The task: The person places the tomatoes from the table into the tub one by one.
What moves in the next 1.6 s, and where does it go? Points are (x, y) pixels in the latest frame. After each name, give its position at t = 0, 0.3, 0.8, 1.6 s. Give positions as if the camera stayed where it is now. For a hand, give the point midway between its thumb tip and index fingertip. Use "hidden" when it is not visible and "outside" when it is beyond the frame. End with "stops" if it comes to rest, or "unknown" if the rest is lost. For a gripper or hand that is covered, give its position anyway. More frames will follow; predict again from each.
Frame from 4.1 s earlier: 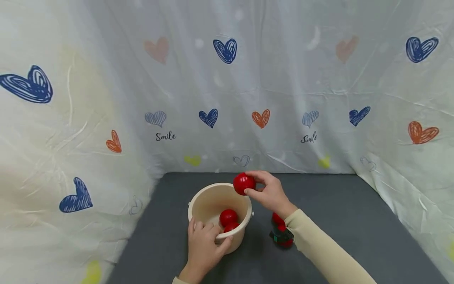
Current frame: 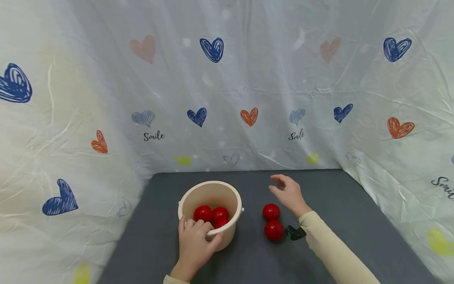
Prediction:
right hand: (255, 182) (268, 194) (267, 206) (259, 219)

